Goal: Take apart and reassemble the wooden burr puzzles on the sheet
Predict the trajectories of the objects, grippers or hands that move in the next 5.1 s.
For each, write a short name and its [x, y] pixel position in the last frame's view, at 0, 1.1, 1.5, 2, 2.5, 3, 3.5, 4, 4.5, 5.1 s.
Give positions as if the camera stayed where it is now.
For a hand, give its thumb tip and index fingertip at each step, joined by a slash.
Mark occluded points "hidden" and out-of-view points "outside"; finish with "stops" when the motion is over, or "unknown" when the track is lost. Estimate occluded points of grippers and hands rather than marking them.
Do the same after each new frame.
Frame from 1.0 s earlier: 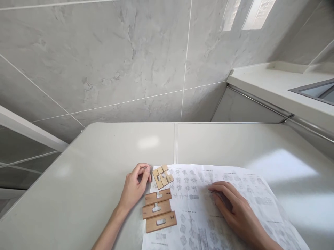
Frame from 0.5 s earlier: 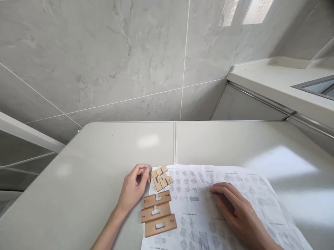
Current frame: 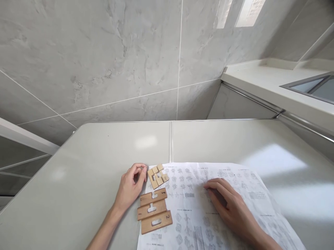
left hand: [147, 169]/[147, 172] [148, 169]/[147, 172] [148, 169]/[147, 171] [151, 172]/[148, 171] [151, 172]/[147, 171] [152, 172]/[148, 171] [150, 171]/[148, 171] [153, 176]/[150, 168] [160, 186]/[155, 167] [158, 186]/[153, 172]

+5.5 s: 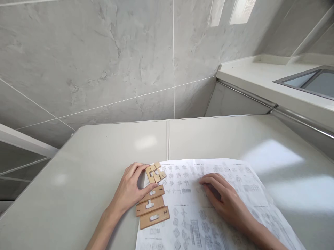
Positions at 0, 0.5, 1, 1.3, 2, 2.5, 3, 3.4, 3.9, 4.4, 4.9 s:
small notched light wooden bar: [150, 176] [151, 179] [151, 178] [162, 183] [204, 222] [192, 204] [190, 197] [189, 196] [195, 196] [196, 197] [198, 200]
small notched light wooden bar: [155, 174] [156, 176] [157, 175] [170, 182] [220, 228] [201, 204] [203, 199] [203, 199] [203, 199] [203, 199] hidden
small notched light wooden bar: [160, 171] [161, 173] [161, 171] [172, 174] [218, 218] [203, 201] [202, 195] [203, 196] [207, 182] [197, 202] [197, 199]
left hand: [155, 182]/[151, 168] [161, 181]/[161, 164] [162, 177]/[160, 161] [175, 185]/[170, 161] [225, 246]/[220, 204] [208, 217]/[208, 190] [203, 212]/[191, 182] [207, 215]/[190, 183] [210, 214]/[191, 181] [210, 216]/[195, 184] [211, 220]/[197, 188]
right hand: [206, 185]/[199, 186] [206, 185]/[200, 186] [207, 185]/[201, 186] [207, 184]/[202, 186] [213, 178]/[208, 180] [211, 182]/[206, 186] [204, 213]/[204, 201] [202, 209]/[207, 205] [215, 183]/[207, 183] [208, 199]/[202, 201] [207, 200]/[202, 199]

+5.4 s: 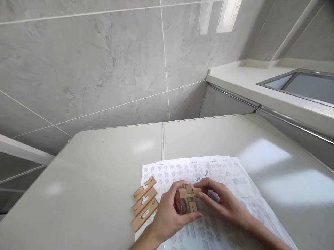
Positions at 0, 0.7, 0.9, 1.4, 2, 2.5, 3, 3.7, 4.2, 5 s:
small notched light wooden bar: [191, 199] [191, 198] [192, 201] [192, 201] [183, 189] [178, 185] [181, 186] [186, 192] [188, 196] [190, 198]
small notched light wooden bar: [190, 192] [190, 192] [190, 194] [190, 193] [180, 183] [177, 179] [179, 181] [184, 184] [186, 189] [185, 190]
left hand: [204, 217]/[190, 187] [203, 218]/[189, 188] [204, 219]/[190, 189] [204, 219]/[193, 189] [195, 200]/[180, 179] [188, 191]/[174, 174] [192, 194]/[178, 175] [199, 203]/[183, 178] [203, 212]/[189, 183] [203, 212]/[191, 184]
right hand: [198, 193]/[195, 192] [197, 192]/[194, 191] [197, 193]/[194, 192] [197, 191]/[195, 193] [199, 186]/[194, 182] [192, 203]/[194, 196] [193, 195]/[189, 192] [200, 194]/[193, 188] [200, 196]/[192, 189] [202, 196]/[195, 190]

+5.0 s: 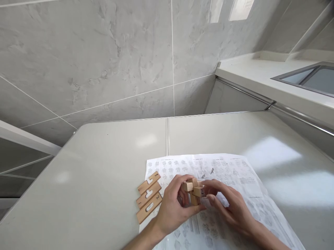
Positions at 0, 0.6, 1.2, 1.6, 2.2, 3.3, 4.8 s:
small notched light wooden bar: [195, 194] [197, 198] [198, 199] [203, 177] [225, 157] [236, 154] [236, 154]
small notched light wooden bar: [197, 191] [201, 199] [201, 202] [204, 175] [226, 158] [236, 156] [236, 156]
small notched light wooden bar: [190, 186] [195, 191] [196, 194] [203, 174] [228, 156] [239, 154] [239, 154]
flat wooden slat with side notch, marked 1: [149, 182] [149, 182] [149, 182] [149, 182] [149, 182] [149, 182] [162, 178]
flat wooden slat with T-shaped slot: [149, 194] [149, 194] [149, 194] [149, 194] [149, 194] [149, 194] [166, 189]
flat wooden slat with oval slot, marked 2: [149, 207] [149, 207] [149, 207] [149, 207] [149, 207] [149, 207] [161, 201]
left hand: [209, 209]/[197, 180] [211, 221]/[200, 185] [202, 213]/[202, 188] [205, 204]/[192, 171] [201, 201]/[197, 181] [199, 200]/[199, 186] [157, 203]/[160, 180]
right hand: [208, 193]/[200, 186] [205, 194]/[199, 198] [204, 196]/[204, 209] [210, 176]/[206, 193] [226, 160]/[224, 164] [233, 158]/[232, 160] [214, 169]/[214, 180]

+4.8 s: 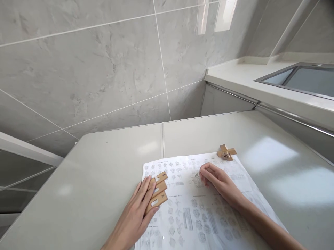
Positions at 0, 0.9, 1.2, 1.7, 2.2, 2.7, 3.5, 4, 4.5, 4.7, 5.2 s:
flat wooden slat with side notch, marked 1: [157, 180] [184, 175] [184, 174] [185, 177] [189, 178] [188, 179] [192, 182] [196, 184] [187, 174] stops
flat wooden slat with T-shaped slot: [158, 189] [188, 185] [186, 189] stops
flat wooden slat with oval slot, marked 2: [156, 202] [189, 200] [191, 199] [205, 172] [202, 174] [203, 175] [194, 181] [192, 185] [184, 177] stops
left hand: [154, 204]/[155, 182] [182, 179]/[182, 176] [181, 174]/[180, 179] [182, 174]/[183, 183] [186, 180]/[188, 186] [186, 179]/[187, 187] [188, 183]/[187, 191] [191, 185]/[193, 191] [182, 178]/[187, 183] [182, 178]/[187, 184] [185, 179]/[188, 187]
right hand: [201, 168]/[204, 179] [191, 206]/[186, 198] [192, 200]/[195, 203] [204, 168]/[204, 182] [205, 172]/[193, 168] [200, 179]/[196, 161] [194, 190]/[187, 167] [192, 196]/[188, 172] [194, 191]/[183, 174] stops

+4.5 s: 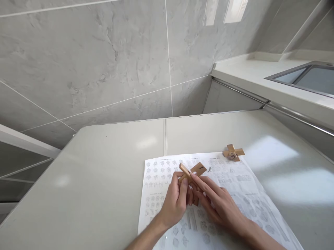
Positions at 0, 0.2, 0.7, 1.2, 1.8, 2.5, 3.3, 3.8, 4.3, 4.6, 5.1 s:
flat wooden slat with side notch, marked 1: [193, 174] [193, 174] [194, 174] [196, 177] [195, 178] [196, 179] [194, 178] [191, 175] [182, 169] stops
flat wooden slat with oval slot, marked 2: [190, 176] [191, 176] [190, 178] [192, 179] [192, 180] [193, 182] [191, 182] [191, 179] [183, 172] stops
left hand: [188, 177]/[192, 183] [189, 178]/[192, 183] [191, 178]/[193, 187] [198, 186]/[199, 190] [199, 188]/[201, 186] [199, 189]/[200, 190] [197, 188]/[199, 190] [194, 183]/[196, 186] [183, 175]/[187, 176] stops
right hand: [200, 191]/[190, 174] [201, 191]/[191, 174] [200, 193]/[189, 175] [203, 187]/[193, 174] [203, 188]/[193, 177] [204, 188]/[194, 179] [203, 189]/[193, 178] [200, 187]/[195, 176] [201, 182]/[197, 177] [201, 181]/[198, 180] [202, 181]/[198, 181]

